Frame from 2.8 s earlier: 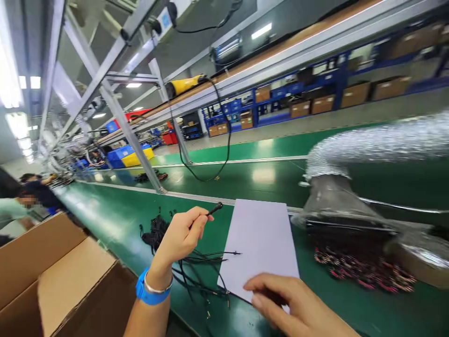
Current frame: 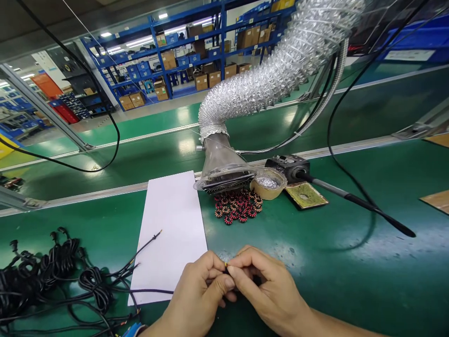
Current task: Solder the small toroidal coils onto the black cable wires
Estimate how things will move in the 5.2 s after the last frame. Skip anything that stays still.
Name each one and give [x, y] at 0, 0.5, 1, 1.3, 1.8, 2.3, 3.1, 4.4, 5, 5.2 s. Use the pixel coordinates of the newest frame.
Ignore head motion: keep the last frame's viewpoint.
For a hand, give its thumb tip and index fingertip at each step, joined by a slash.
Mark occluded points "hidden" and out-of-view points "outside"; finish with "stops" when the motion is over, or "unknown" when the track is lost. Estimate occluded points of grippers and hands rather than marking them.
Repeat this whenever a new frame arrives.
single black cable: [163, 291] [163, 293] [166, 291] [164, 292] [171, 293] [175, 292] [165, 298] stops
small red toroidal coil: hidden hidden hidden [236, 222] [251, 275] [246, 277] [249, 277] stops
left hand: [234, 273]/[229, 282] [234, 276]/[238, 283] [235, 283]/[240, 288] [233, 282]/[237, 288] [237, 284]/[240, 277] [241, 286]/[244, 279] [245, 275]/[243, 273] [250, 269]/[240, 281] [248, 267]/[238, 280] [246, 267]/[239, 282]
right hand: [232, 268]/[232, 280] [249, 244]/[248, 247] [244, 222]/[246, 217] [238, 227]/[243, 222] [261, 285]/[246, 278] [260, 284]/[245, 281] [264, 279]/[259, 285] [266, 278]/[253, 277] [260, 276]/[252, 279] [259, 271]/[260, 282]

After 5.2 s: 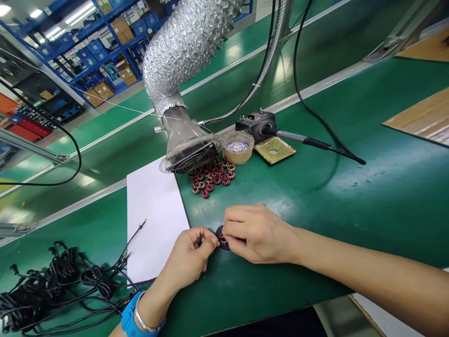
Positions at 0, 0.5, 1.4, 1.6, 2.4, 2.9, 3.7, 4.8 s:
single black cable: [146, 282] [155, 282] [153, 280] [155, 279] [156, 280] [173, 278] [147, 290] [138, 289]
soldering iron: [293, 137] [293, 137] [293, 137] [293, 137] [293, 137] [293, 137] [299, 133] [310, 148]
left hand: [218, 234]/[216, 247] [227, 243]/[220, 254] [222, 243]/[219, 253] [220, 249]/[219, 259] [211, 240]/[215, 247] [220, 247]/[224, 248] [213, 244]/[217, 242] [207, 252]/[213, 245]
right hand: [227, 235]/[231, 243] [244, 228]/[236, 232] [230, 243]/[233, 249] [230, 242]/[234, 249] [226, 240]/[232, 247] [257, 195]/[250, 199] [286, 129]/[290, 125] [297, 147]/[284, 144]

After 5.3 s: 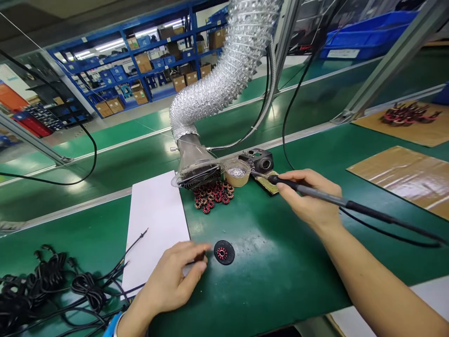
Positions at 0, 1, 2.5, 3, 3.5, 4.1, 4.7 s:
single black cable: [140, 286] [163, 293] [138, 282] [141, 288] [136, 290] [138, 290] [123, 293]
soldering iron: [298, 188] [232, 174] [233, 243] [230, 248] [232, 246] [254, 243] [287, 268]
thin solder wire: [140, 124] [126, 157] [153, 209] [155, 208] [155, 211] [155, 214] [160, 205]
left hand: [203, 268]/[215, 252] [173, 167]/[176, 170] [211, 251]/[217, 272] [209, 255]/[212, 269] [210, 264]/[214, 268] [210, 255]/[211, 263] [210, 250]/[213, 255]
right hand: [278, 184]/[280, 178] [215, 178]/[212, 174] [222, 252]/[217, 256] [217, 260]/[211, 265] [220, 254]/[212, 254] [244, 245]/[228, 225] [266, 265]/[260, 251]

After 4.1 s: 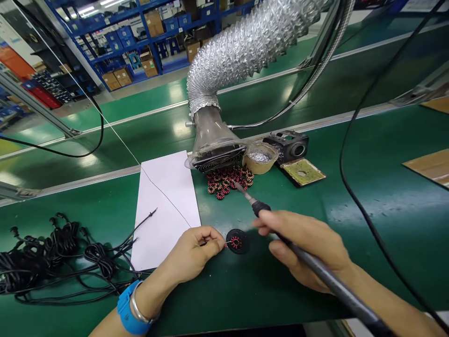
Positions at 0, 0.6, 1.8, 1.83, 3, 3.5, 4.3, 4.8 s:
single black cable: [146, 271] [130, 273] hidden hidden hidden hidden hidden hidden
soldering iron: [291, 242] [327, 274] [311, 270] [310, 270] [306, 295] [303, 269] [257, 258] [257, 260]
thin solder wire: [163, 194] [170, 187] [171, 186] [171, 186] [172, 187] [172, 187] [174, 195] [173, 198]
left hand: [223, 242]/[222, 250] [222, 237]/[225, 242] [226, 238]/[227, 244] [226, 238]/[227, 244] [226, 239]/[228, 245] [229, 238]/[227, 248] [232, 240]/[231, 249] [235, 244]/[229, 255]
right hand: [270, 240]/[257, 217] [294, 264]/[290, 249] [284, 263]/[278, 253] [283, 263]/[277, 253] [286, 283]/[276, 274] [273, 256]/[265, 236] [244, 247]/[230, 234] [245, 249]/[228, 237]

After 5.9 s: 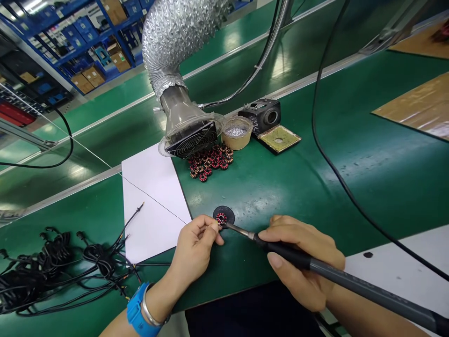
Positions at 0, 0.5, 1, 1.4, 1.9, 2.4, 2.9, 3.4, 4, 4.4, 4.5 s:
soldering iron: [295, 256] [291, 257] [297, 259] [281, 231] [244, 228] [242, 229] [242, 232] [280, 223] [300, 223] stops
thin solder wire: [153, 198] [154, 199] [155, 201] [155, 198] [158, 195] [157, 188] [155, 194] [156, 191] stops
left hand: [218, 222]/[220, 231] [219, 222]/[220, 233] [218, 222]/[220, 234] [217, 220]/[221, 231] [217, 222]/[221, 240] [217, 218]/[218, 235] [221, 221]/[222, 234] [226, 217]/[218, 226] stops
right hand: [274, 254]/[261, 240] [272, 254]/[256, 242] [279, 256]/[262, 244] [253, 222]/[241, 213] [228, 220]/[216, 222] [229, 223]/[215, 221] [231, 225]/[216, 222] [254, 214]/[239, 205] [274, 222]/[265, 215] stops

